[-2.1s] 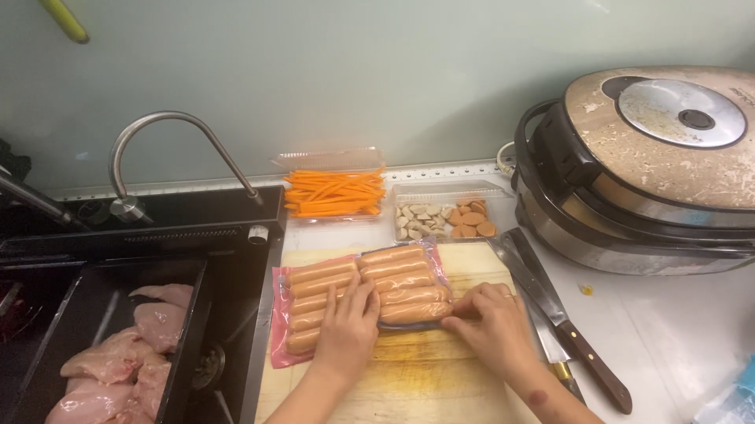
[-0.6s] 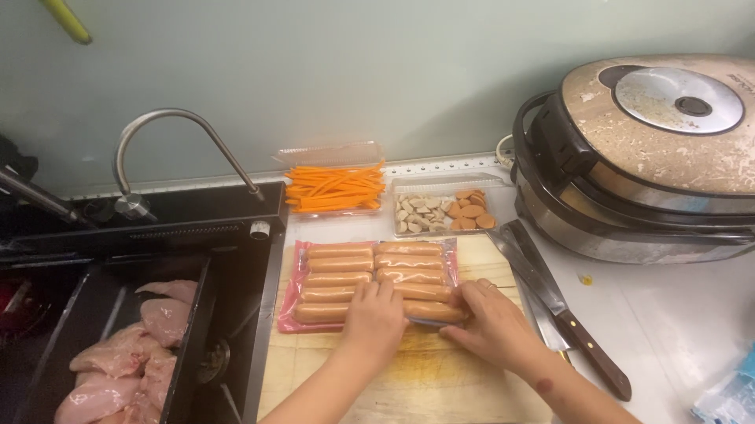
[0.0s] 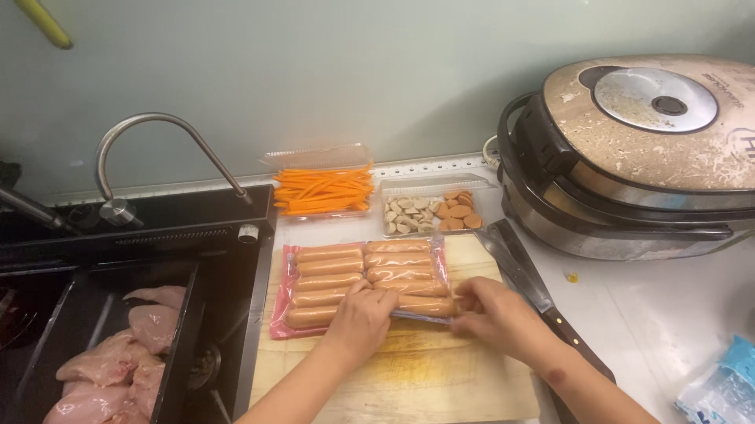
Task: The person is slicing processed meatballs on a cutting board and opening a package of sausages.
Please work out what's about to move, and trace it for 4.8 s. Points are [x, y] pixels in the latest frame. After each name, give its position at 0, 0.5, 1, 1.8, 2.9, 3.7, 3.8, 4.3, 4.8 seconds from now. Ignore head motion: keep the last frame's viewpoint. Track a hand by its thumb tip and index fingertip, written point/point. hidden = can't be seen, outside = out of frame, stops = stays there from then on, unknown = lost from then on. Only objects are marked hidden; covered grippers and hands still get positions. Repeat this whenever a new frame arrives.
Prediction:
left hand: [382, 310]/[396, 299] [385, 321]/[390, 298] [374, 311]/[385, 303] [383, 314]/[387, 311] [381, 312]/[380, 306] [418, 329]/[413, 288] [448, 336]/[439, 294] [446, 305]/[451, 295] [440, 295]/[435, 296]
right hand: [454, 330]/[454, 292] [460, 317]/[461, 309] [465, 310]/[475, 309] [434, 328]/[436, 302] [398, 316]/[390, 297] [458, 336]/[444, 298] [473, 316]/[466, 279] [463, 305]/[464, 302] [451, 300]/[439, 303]

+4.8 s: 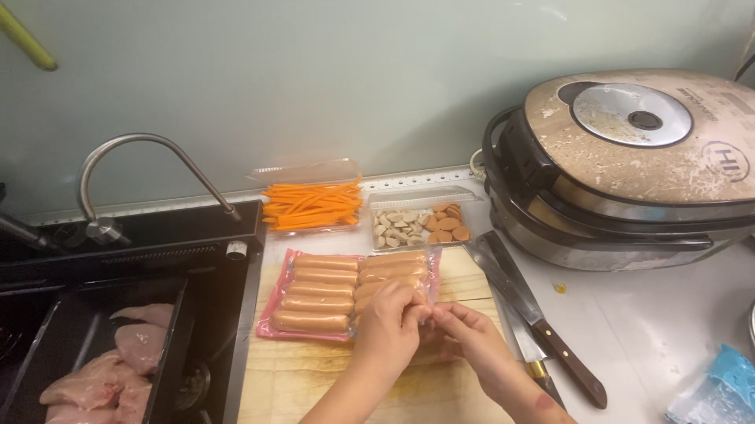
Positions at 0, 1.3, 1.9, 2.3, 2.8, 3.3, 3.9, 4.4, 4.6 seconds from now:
pink plastic package of sausages: [352, 294] [346, 302] [345, 300] [345, 300] [340, 300] [342, 296] [335, 300] stops
left hand: [421, 309]/[417, 311] [413, 340]/[412, 330] [414, 328]/[410, 324] [413, 322]/[405, 327] [407, 315]/[406, 317] [413, 312]/[411, 304] [409, 305]/[404, 300] [405, 285]/[401, 285] [406, 290]/[405, 290]
right hand: [434, 313]/[422, 317] [417, 335]/[408, 329] [418, 334]/[413, 330] [416, 328]/[418, 334] [413, 319]/[418, 319] [418, 322]/[422, 321] [414, 305]/[423, 296] [414, 292]/[414, 289] [413, 295]/[417, 291]

